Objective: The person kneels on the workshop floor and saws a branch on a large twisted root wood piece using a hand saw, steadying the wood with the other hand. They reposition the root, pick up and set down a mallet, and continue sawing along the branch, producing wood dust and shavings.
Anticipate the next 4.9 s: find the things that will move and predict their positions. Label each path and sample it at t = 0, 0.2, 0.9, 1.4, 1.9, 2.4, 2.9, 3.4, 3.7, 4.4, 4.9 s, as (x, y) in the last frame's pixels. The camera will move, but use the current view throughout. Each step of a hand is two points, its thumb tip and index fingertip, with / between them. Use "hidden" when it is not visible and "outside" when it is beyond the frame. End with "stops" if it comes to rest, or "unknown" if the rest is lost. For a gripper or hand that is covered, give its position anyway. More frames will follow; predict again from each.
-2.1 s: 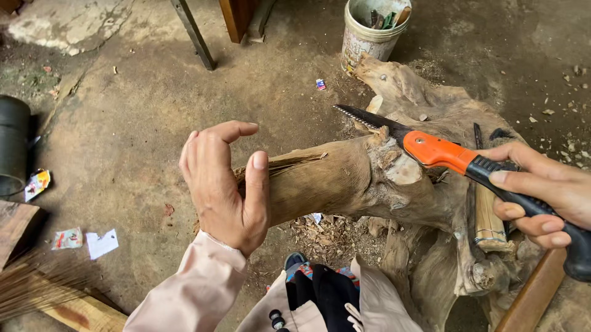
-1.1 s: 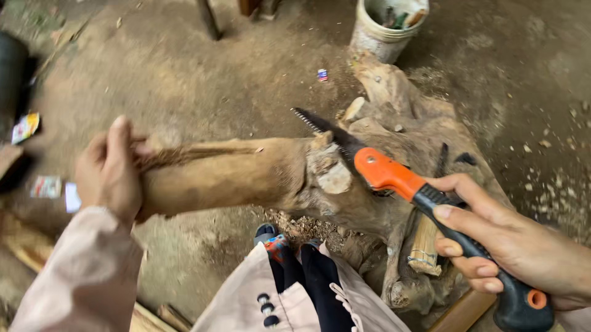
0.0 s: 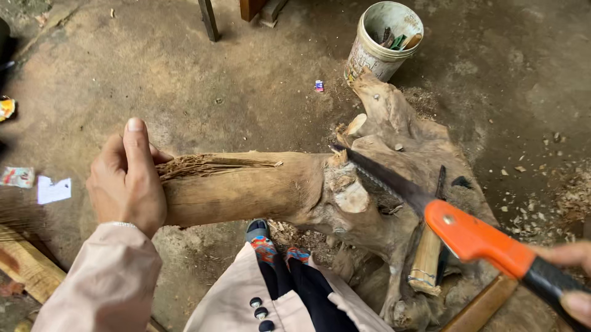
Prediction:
folding hand saw with orange and black handle: (480, 242) (414, 200) (449, 224) (465, 230) (472, 240) (472, 219) (492, 236) (490, 250) (417, 205) (476, 242) (468, 275)
left hand: (134, 121)/(154, 153) (137, 120)/(156, 155) (135, 116)/(158, 153) (139, 116)/(163, 153) (135, 116)/(165, 153) (135, 111)/(163, 150) (136, 109)/(165, 146) (136, 113)/(166, 152) (139, 118)/(161, 160) (152, 121)/(161, 158) (152, 124)/(161, 160)
right hand: (523, 276)/(498, 244) (458, 235)/(446, 218) (496, 264)/(477, 239) (515, 266)/(496, 243) (514, 267)/(497, 239) (532, 266)/(514, 240) (547, 285)/(526, 256) (540, 296)/(517, 262) (464, 253)/(452, 229) (510, 295)/(493, 262) (492, 320)/(484, 290)

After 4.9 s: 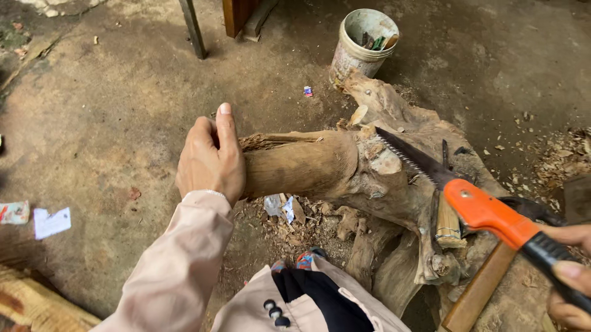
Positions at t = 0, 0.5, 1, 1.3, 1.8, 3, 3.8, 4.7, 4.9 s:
folding hand saw with orange and black handle: (489, 214) (480, 222) (472, 223) (417, 176) (410, 189) (392, 234) (393, 256) (376, 247) (380, 220)
left hand: (222, 108)/(221, 144) (218, 112)/(217, 146) (218, 112)/(219, 145) (219, 115)/(223, 145) (218, 118)/(221, 145) (223, 128)/(222, 150) (222, 135)/(218, 155) stops
right hand: (517, 243)/(505, 224) (527, 270)/(512, 245) (509, 271)/(500, 247) (449, 210)/(441, 192) (436, 229)/(433, 209) (393, 276)/(410, 253) (387, 312)/(399, 286) (370, 303)/(387, 282) (374, 261)/(389, 246)

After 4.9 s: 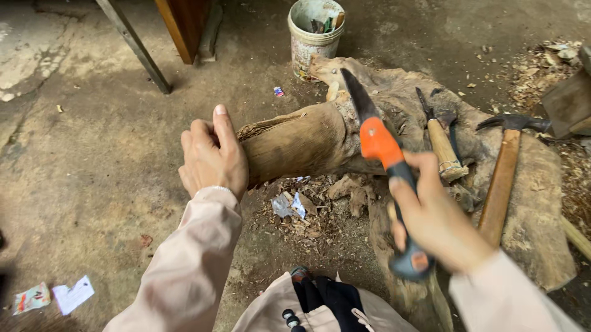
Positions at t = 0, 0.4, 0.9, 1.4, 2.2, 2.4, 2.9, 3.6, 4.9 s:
folding hand saw with orange and black handle: (383, 148) (397, 177) (383, 159) (367, 150) (356, 153) (351, 161) (349, 171) (352, 172) (354, 206)
left hand: (219, 111)/(220, 138) (215, 107)/(215, 138) (217, 109)/(214, 141) (220, 110)/(219, 133) (230, 120)/(225, 132) stops
right hand: (391, 183)/(400, 168) (398, 214)/(407, 191) (382, 192)/(388, 217) (371, 178)/(373, 200) (355, 182)/(356, 195) (346, 193)/(347, 213) (345, 207)/(347, 227) (348, 208)/(350, 224) (350, 241)/(352, 260)

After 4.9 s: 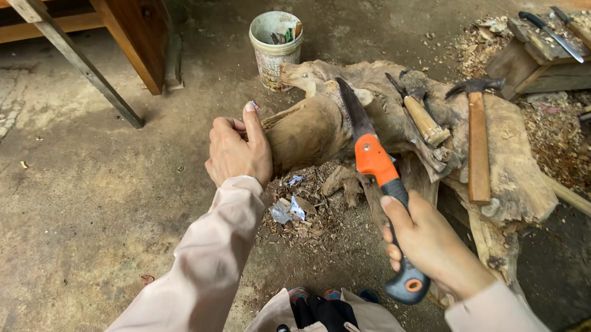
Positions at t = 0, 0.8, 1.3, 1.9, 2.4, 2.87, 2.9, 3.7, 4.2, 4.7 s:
folding hand saw with orange and black handle: (377, 164) (367, 140) (378, 152) (379, 140) (380, 129) (366, 117) (366, 116) (362, 115) (365, 110) (376, 121)
left hand: (251, 109)/(243, 131) (249, 108)/(242, 131) (249, 110)/(243, 134) (251, 110)/(242, 131) (250, 109)/(241, 132) (251, 109)/(241, 132) (252, 109)/(241, 132) (255, 108)/(244, 128) (282, 128)/(243, 122) (280, 118)/(246, 120)
right hand: (382, 195)/(386, 213) (368, 175)/(378, 197) (383, 187)/(389, 199) (383, 170)/(388, 183) (382, 156)/(393, 175) (375, 143)/(380, 152) (375, 142)/(380, 152) (384, 138)/(370, 159) (378, 131)/(373, 149) (389, 146)/(395, 175)

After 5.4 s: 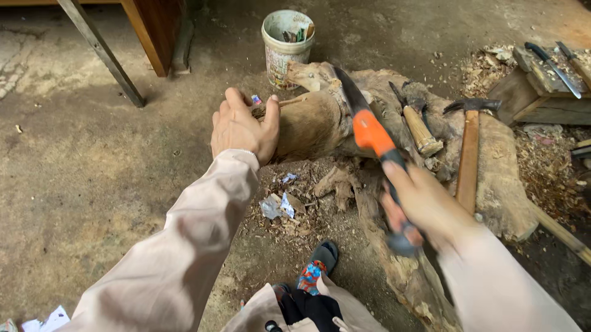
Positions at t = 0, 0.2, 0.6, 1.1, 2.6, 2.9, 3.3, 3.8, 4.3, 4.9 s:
folding hand saw with orange and black handle: (374, 136) (374, 126) (389, 146) (388, 137) (372, 107) (403, 147) (375, 139) (375, 157) (373, 166) (363, 138)
right hand: (388, 169)/(388, 196) (389, 156)/(390, 178) (408, 177)/(410, 200) (403, 168)/(406, 192) (390, 128)/(392, 131) (425, 176)/(426, 197) (391, 173)/(393, 196) (388, 191)/(389, 216) (380, 199)/(383, 219) (371, 170)/(370, 186)

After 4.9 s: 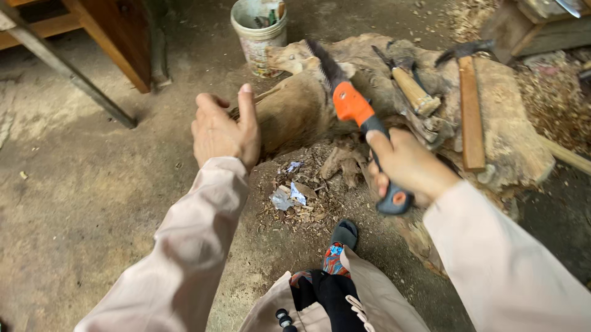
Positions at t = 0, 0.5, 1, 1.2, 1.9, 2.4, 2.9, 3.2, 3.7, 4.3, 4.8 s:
folding hand saw with orange and black handle: (355, 107) (352, 76) (348, 80) (362, 103) (346, 98) (339, 87) (344, 106) (358, 121) (387, 144) (424, 74) (395, 69)
left hand: (245, 91)/(223, 111) (246, 87)/(221, 104) (249, 83)/(225, 105) (249, 82)/(225, 103) (249, 87)/(222, 105) (248, 86)/(223, 105) (248, 89)/(222, 107) (248, 89)/(222, 108) (246, 89)/(219, 107) (240, 89)/(219, 108) (227, 88)/(217, 113)
right hand: (369, 139)/(372, 157) (374, 85)/(366, 101) (365, 105)/(369, 122) (381, 137)/(384, 158) (358, 129)/(361, 148) (341, 111)/(346, 124) (350, 139)/(352, 156) (370, 156)/(378, 170) (410, 188)/(413, 206) (442, 104)/(444, 108) (396, 95)/(413, 76)

